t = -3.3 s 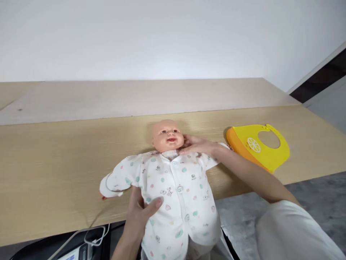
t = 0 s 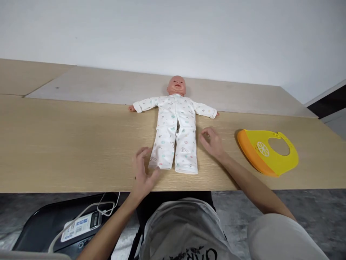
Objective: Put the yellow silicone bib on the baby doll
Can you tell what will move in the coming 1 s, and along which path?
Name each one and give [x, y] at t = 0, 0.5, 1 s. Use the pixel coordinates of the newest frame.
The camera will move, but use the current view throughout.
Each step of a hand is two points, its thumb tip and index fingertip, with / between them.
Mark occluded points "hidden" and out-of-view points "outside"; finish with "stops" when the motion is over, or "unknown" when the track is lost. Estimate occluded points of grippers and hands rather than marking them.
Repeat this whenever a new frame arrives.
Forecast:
left hand: [158, 165]/[152, 150] [152, 166]/[153, 171] [169, 180]/[169, 173]
right hand: [201, 136]/[202, 136] [197, 167]/[197, 166] [190, 186]/[188, 179]

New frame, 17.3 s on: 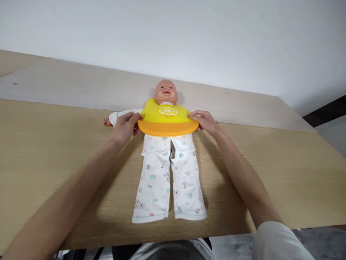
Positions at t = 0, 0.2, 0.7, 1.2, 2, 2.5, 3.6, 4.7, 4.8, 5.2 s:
left hand: [140, 115]/[140, 120] [132, 115]/[134, 118] [136, 122]/[136, 130] [137, 123]/[137, 130] [136, 123]/[136, 131] [138, 125]/[137, 130] stops
right hand: [189, 115]/[189, 119] [193, 113]/[190, 116] [226, 117]/[223, 118] [223, 117]/[220, 117] [222, 117]/[219, 118] stops

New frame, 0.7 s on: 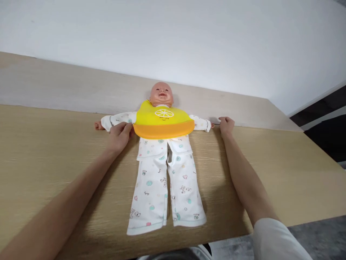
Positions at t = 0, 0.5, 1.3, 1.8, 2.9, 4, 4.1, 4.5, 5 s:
left hand: [131, 126]/[130, 134] [132, 127]/[131, 134] [131, 127]/[131, 135] [133, 129]/[132, 134] [132, 128]/[132, 134] [133, 129]/[133, 134] [133, 129]/[133, 135] [133, 129]/[133, 135] [130, 117]/[136, 131]
right hand: [221, 119]/[218, 120] [218, 118]/[216, 119] [217, 118]/[215, 120] [217, 119]/[214, 121] [217, 119]/[214, 120] [216, 119]/[214, 121] [216, 119]/[214, 121] [216, 119]/[214, 121] [201, 112]/[200, 115]

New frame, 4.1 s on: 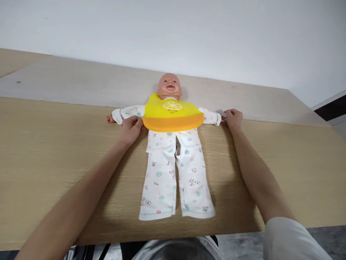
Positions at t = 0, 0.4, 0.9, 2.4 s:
baby doll in white pajamas: [173, 133] [173, 133] [173, 133] [172, 146]
yellow silicone bib: [172, 113] [172, 113] [172, 113] [172, 127]
left hand: [142, 122]/[142, 127] [142, 122]/[142, 127] [139, 109]/[145, 124] unknown
right hand: [227, 112]/[225, 114] [227, 113]/[224, 114] [211, 104]/[210, 107] [179, 80]/[174, 90]

